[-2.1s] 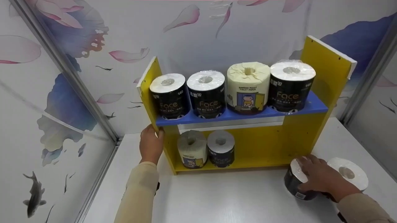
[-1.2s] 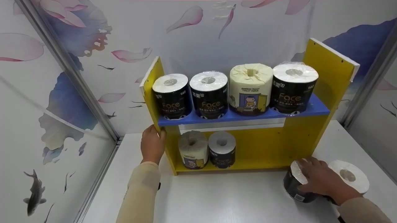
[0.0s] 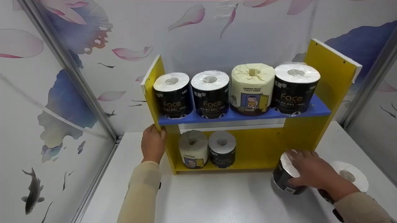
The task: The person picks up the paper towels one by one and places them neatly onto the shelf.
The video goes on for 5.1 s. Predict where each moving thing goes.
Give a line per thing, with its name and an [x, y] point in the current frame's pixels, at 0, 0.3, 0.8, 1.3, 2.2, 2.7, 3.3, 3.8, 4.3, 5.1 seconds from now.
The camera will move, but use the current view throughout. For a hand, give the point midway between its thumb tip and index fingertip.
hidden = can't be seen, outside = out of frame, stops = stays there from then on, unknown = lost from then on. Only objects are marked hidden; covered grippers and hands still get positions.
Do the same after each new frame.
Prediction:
black-wrapped paper roll: [290, 173] [288, 168] [281, 163] [276, 158] [263, 152] [259, 151] [256, 150] [252, 149] stops
right hand: [287, 166] [284, 161] [277, 155] [272, 151] [260, 146] [257, 145] [254, 141] [249, 141] stops

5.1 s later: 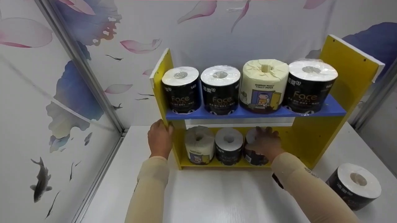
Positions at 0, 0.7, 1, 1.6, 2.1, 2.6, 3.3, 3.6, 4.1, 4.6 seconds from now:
right hand: [255, 137] [254, 136] [255, 137] [255, 136] [255, 137] [255, 136] [261, 139] [262, 141] [264, 145] [273, 155]

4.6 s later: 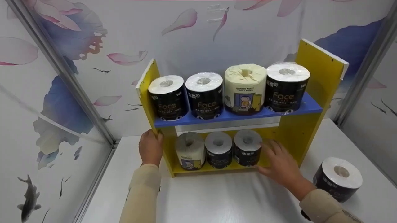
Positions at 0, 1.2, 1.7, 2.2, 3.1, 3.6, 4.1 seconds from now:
right hand: [261, 155] [282, 163] [295, 165] [306, 164] [319, 168] [327, 170] [331, 172]

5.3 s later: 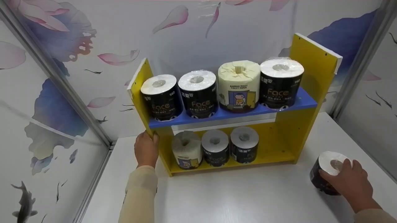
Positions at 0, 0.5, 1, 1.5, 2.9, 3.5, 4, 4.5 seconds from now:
black-wrapped paper roll: [330, 173] [330, 173] [330, 173] [329, 174] [313, 171] [305, 168] [298, 164] [292, 160]
right hand: [334, 167] [334, 167] [335, 166] [335, 167] [318, 164] [309, 163] [303, 159] [296, 154]

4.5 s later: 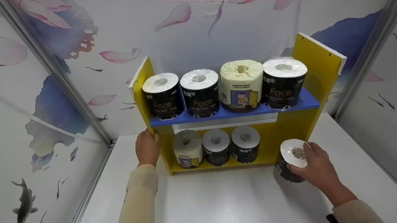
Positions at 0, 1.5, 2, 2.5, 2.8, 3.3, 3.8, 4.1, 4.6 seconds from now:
black-wrapped paper roll: [293, 160] [282, 148] [281, 145] [279, 143] [278, 143] stops
right hand: [298, 155] [284, 142] [282, 139] [280, 137] [279, 137] [277, 136] [275, 136] [272, 138] [271, 136]

